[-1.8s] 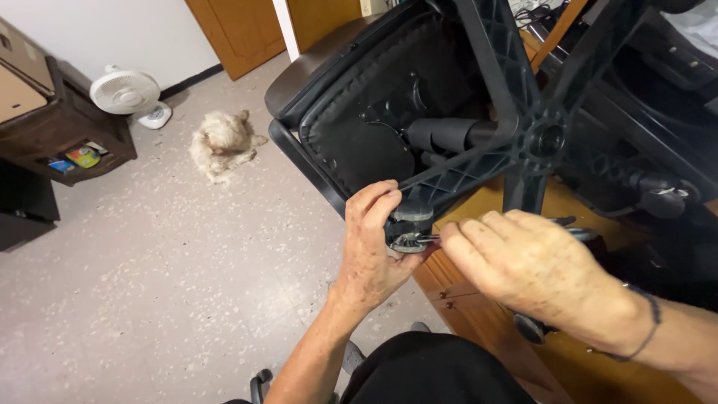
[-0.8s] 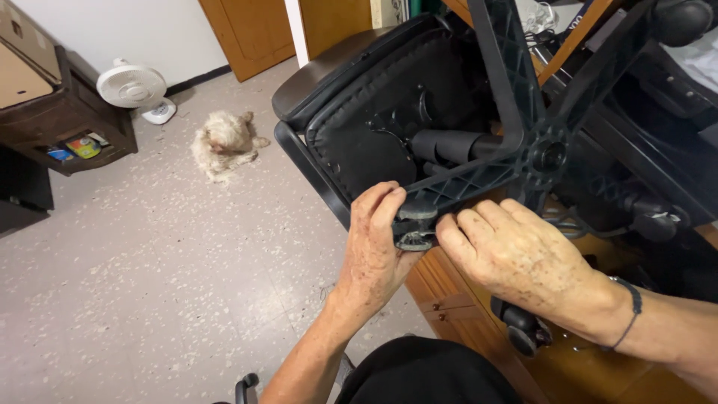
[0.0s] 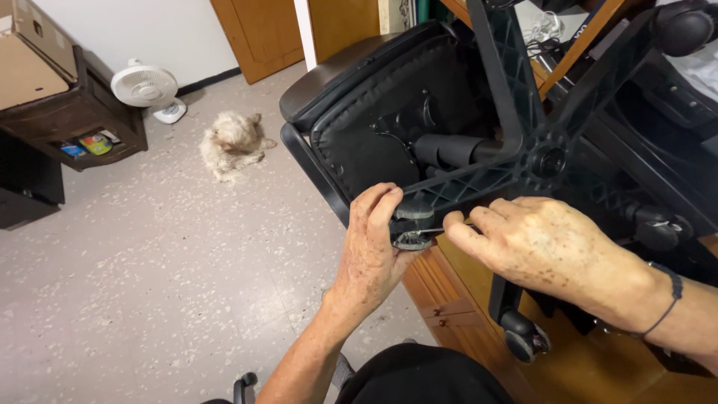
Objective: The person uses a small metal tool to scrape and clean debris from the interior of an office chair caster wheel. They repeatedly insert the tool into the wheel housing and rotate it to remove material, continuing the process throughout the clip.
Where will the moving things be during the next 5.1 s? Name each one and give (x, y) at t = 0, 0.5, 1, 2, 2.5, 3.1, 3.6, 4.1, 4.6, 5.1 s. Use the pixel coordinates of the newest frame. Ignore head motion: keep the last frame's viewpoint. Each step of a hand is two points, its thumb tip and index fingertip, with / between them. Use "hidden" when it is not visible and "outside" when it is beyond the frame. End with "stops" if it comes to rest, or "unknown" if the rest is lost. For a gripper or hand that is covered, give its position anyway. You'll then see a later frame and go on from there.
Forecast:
left hand: (434, 240)/(397, 191) (432, 238)/(398, 189) (431, 236)/(402, 191) (427, 233)/(401, 190) (423, 236)/(404, 196) (429, 242)/(408, 196) (431, 248)/(409, 198) (423, 237)/(409, 201) (435, 247)/(412, 200) (435, 247)/(421, 191)
right hand: (490, 210)/(470, 221) (493, 220)/(470, 233) (481, 220)/(457, 222) (474, 217)/(457, 217) (457, 230)/(449, 235) (456, 241)/(463, 231) (486, 217)/(470, 230) (466, 219)/(457, 219) (451, 230)/(448, 233) (494, 208)/(483, 227)

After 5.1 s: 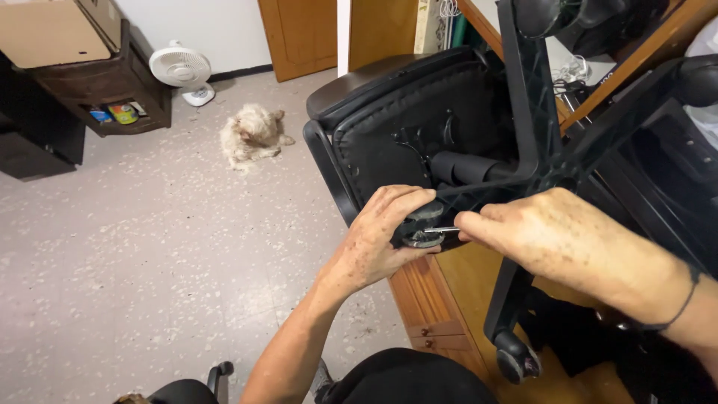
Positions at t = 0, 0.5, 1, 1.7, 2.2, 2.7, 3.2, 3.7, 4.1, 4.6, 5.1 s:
metal scissors with dark handles: (477, 228) (472, 219) (481, 219) (453, 223) (450, 236) (434, 231) (430, 231) (433, 237) (430, 233) (430, 231) (437, 234)
black twin-wheel chair caster: (421, 224) (422, 227) (413, 217) (398, 196) (395, 204) stops
left hand: (438, 250)/(433, 193) (433, 249)/(436, 194) (438, 226)/(401, 194) (422, 222)/(387, 153) (425, 210)/(382, 167) (418, 213)/(375, 173) (414, 217)/(375, 172) (411, 217)/(377, 167) (418, 216)/(377, 169) (408, 216)/(376, 171) (410, 218)/(380, 167)
right hand: (499, 222)/(486, 237) (516, 240)/(459, 222) (470, 236)/(487, 235) (445, 217)/(437, 217) (461, 238)/(457, 242) (455, 237)/(438, 245) (451, 247)/(431, 247) (436, 239)/(431, 243) (438, 243)/(427, 244) (436, 238)/(421, 230) (416, 228)/(420, 234)

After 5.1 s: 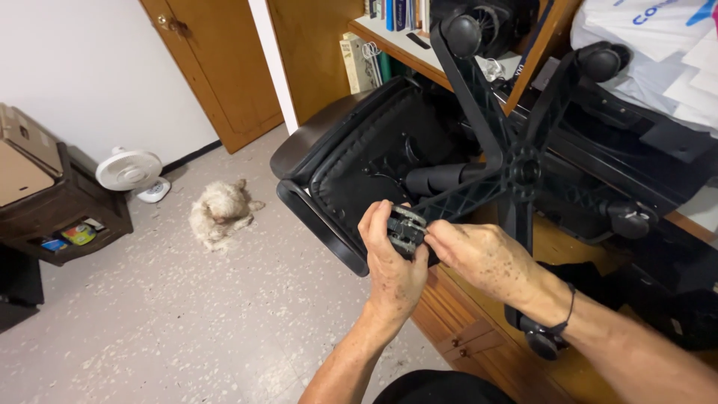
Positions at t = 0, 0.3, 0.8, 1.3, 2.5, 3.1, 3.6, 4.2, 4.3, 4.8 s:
metal scissors with dark handles: (451, 241) (453, 237) (450, 234) (470, 246) (453, 235) (450, 241) (465, 267) (466, 266) (464, 260) (458, 243)
left hand: (421, 236)/(384, 201) (420, 236)/(383, 200) (418, 234)/(382, 197) (426, 231)/(384, 197) (422, 236)/(383, 196) (427, 237)/(390, 196) (434, 239)/(399, 191) (434, 243)/(400, 200) (435, 243)/(400, 202) (433, 242)/(401, 196)
right hand: (432, 243)/(436, 247) (431, 237)/(434, 245) (430, 233)/(427, 237) (454, 246)/(456, 254) (454, 239)/(453, 244) (430, 239)/(427, 249) (443, 253)/(440, 268) (446, 253)/(440, 260) (445, 248)/(439, 259) (438, 234)/(450, 259)

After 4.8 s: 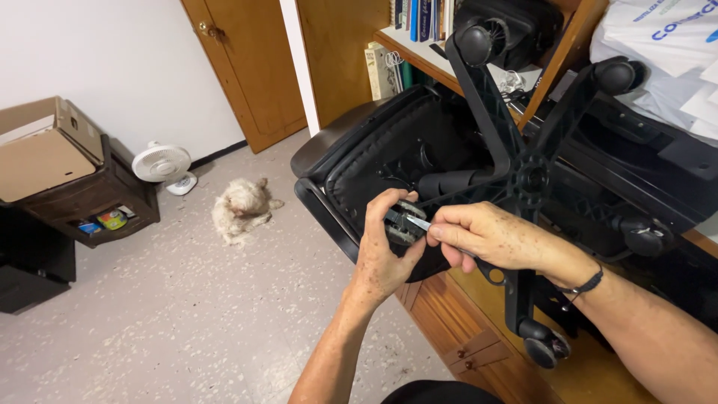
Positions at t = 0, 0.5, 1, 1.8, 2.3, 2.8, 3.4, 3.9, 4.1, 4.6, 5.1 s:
metal scissors with dark handles: (451, 239) (450, 228) (451, 229) (451, 229) (451, 231) (443, 228) (441, 225) (457, 232) (458, 241) (452, 249) (451, 252)
left hand: (428, 237)/(399, 190) (427, 236)/(396, 190) (428, 235)/(396, 187) (418, 237)/(395, 188) (418, 236)/(394, 188) (418, 238)/(392, 190) (416, 237)/(389, 190) (430, 240)/(393, 190) (439, 242)/(420, 203) (402, 232)/(403, 234) (351, 251)/(324, 233)
right hand: (432, 229)/(442, 254) (436, 232)/(431, 231) (433, 225)/(438, 240) (433, 229)/(435, 234) (437, 220)/(449, 238) (428, 228)/(440, 237) (423, 225)/(428, 220) (439, 232)/(433, 230) (445, 238)/(440, 238) (444, 250)/(440, 249) (436, 253)/(434, 251)

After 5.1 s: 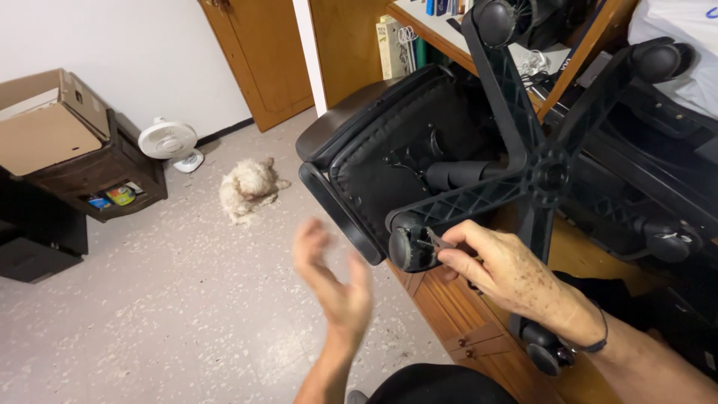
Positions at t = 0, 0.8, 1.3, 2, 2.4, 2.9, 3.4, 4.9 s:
metal scissors with dark handles: (460, 256) (459, 242) (448, 232) (448, 222) (450, 221) (446, 236) (446, 220) (446, 223)
black twin-wheel chair caster: (411, 247) (414, 220) (406, 219) (397, 219) stops
left hand: (352, 251)/(323, 232) (426, 241)/(391, 184) (425, 243)/(390, 186) (423, 240)/(386, 183) (423, 239)/(384, 183) stops
right hand: (444, 257)/(442, 253) (441, 238)/(446, 247) (433, 227)/(442, 239) (432, 224)/(430, 215) (432, 220)/(438, 236) (429, 228)/(445, 251) (433, 222)/(429, 224) (426, 227)/(429, 226)

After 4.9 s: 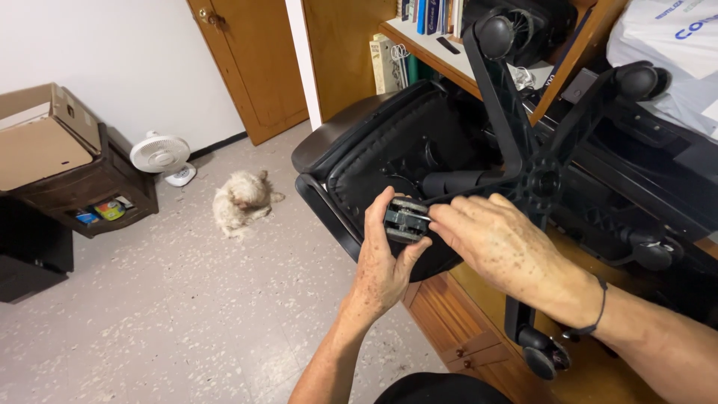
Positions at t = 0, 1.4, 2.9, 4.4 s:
left hand: (427, 240)/(387, 189) (430, 241)/(426, 207) (415, 244)/(379, 198) (429, 239)/(384, 211)
right hand: (432, 229)/(434, 228) (443, 236)/(439, 232) (439, 236)/(429, 238) (438, 230)/(453, 255)

